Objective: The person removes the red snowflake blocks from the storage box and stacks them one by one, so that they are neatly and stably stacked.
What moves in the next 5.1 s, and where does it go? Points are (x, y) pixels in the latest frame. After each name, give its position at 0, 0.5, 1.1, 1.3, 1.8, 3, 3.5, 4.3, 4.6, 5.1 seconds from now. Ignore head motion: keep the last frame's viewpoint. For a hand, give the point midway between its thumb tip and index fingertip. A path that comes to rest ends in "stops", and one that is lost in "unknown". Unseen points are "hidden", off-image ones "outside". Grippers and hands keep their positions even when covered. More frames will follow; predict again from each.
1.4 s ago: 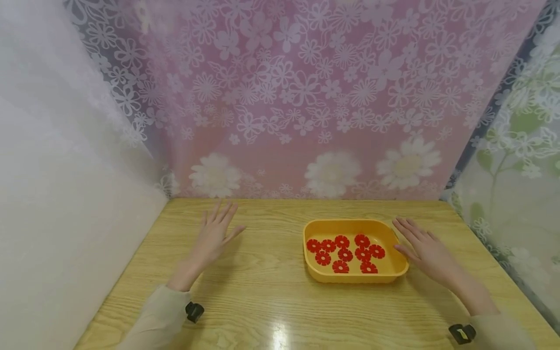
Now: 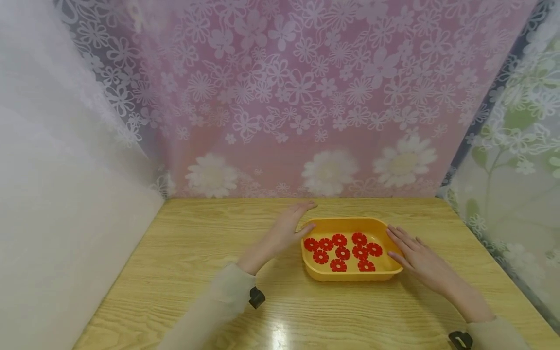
red snowflake block: (338, 265) (338, 265) (338, 265) (338, 265) (339, 266) (345, 252) (343, 242) (309, 229) (290, 226) (267, 230)
left hand: (323, 213) (349, 238) (350, 263) (349, 265) (347, 265) (354, 256) (351, 244) (318, 229) (300, 227) (277, 229)

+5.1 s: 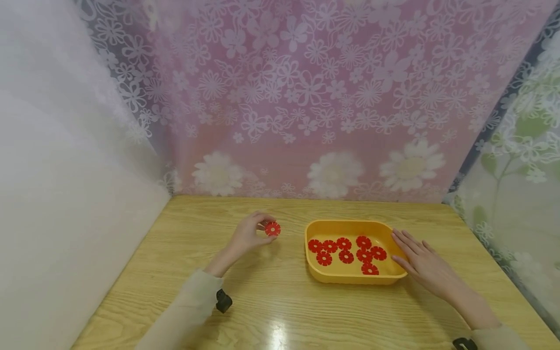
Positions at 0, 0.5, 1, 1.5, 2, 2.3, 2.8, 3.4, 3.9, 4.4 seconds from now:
red snowflake block: (272, 229) (260, 235) (250, 244) (248, 249) stops
left hand: (282, 229) (269, 235) (261, 245) (258, 250) (258, 251) (257, 250) (252, 233) (272, 224) (294, 220) (321, 221)

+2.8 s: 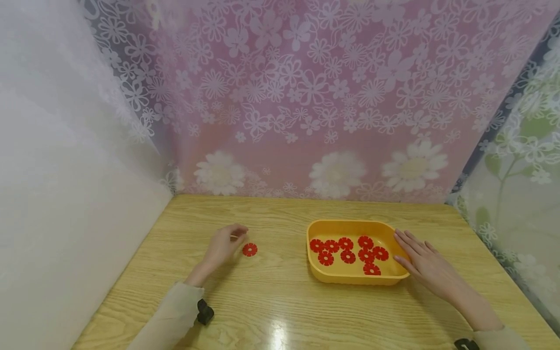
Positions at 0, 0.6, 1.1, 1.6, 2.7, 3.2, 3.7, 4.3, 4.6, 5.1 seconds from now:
red snowflake block: (347, 257) (347, 257) (347, 257) (347, 257) (347, 257) (347, 257) (349, 259) (349, 261) (352, 259) (360, 251)
left hand: (254, 232) (273, 223) (296, 219) (323, 220) (358, 244) (358, 255) (357, 260) (356, 262) (360, 260) (368, 253)

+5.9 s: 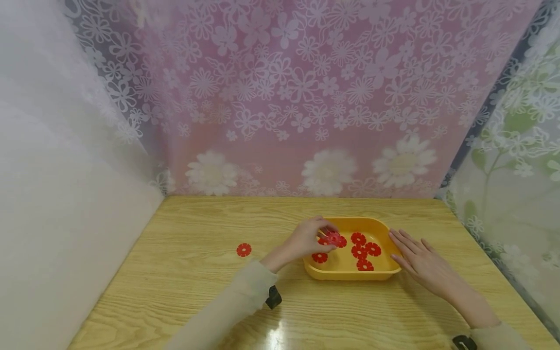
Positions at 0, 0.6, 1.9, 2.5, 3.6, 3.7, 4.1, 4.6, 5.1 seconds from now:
red snowflake block: (333, 238) (307, 231) (257, 228) (244, 238) (243, 246) stops
left hand: (342, 240) (316, 232) (267, 229) (253, 239) (252, 247) (252, 247) (252, 247) (251, 242) (252, 228)

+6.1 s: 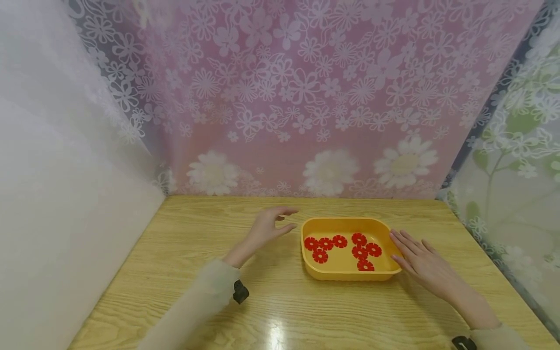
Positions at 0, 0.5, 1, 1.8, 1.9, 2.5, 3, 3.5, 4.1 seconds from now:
red snowflake block: (320, 256) (320, 256) (320, 256) (321, 257) (322, 257) (328, 253) (335, 246) (334, 240) (317, 233)
left hand: (303, 218) (331, 229) (336, 245) (328, 256) (328, 256) (335, 255) (344, 247) (343, 243) (326, 234)

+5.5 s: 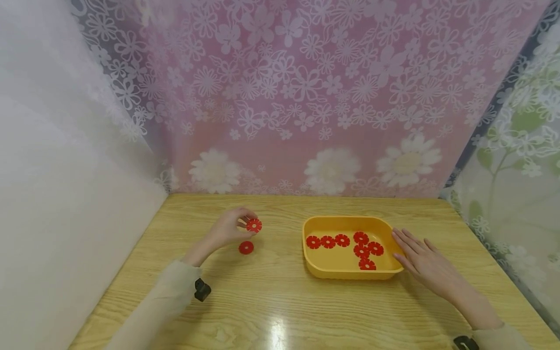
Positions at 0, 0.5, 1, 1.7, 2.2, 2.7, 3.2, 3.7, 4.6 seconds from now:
red snowflake block: (254, 226) (246, 236) (246, 244) stops
left hand: (263, 226) (254, 237) (254, 245) (255, 248) (254, 248) (254, 247) (254, 230) (267, 220) (325, 221)

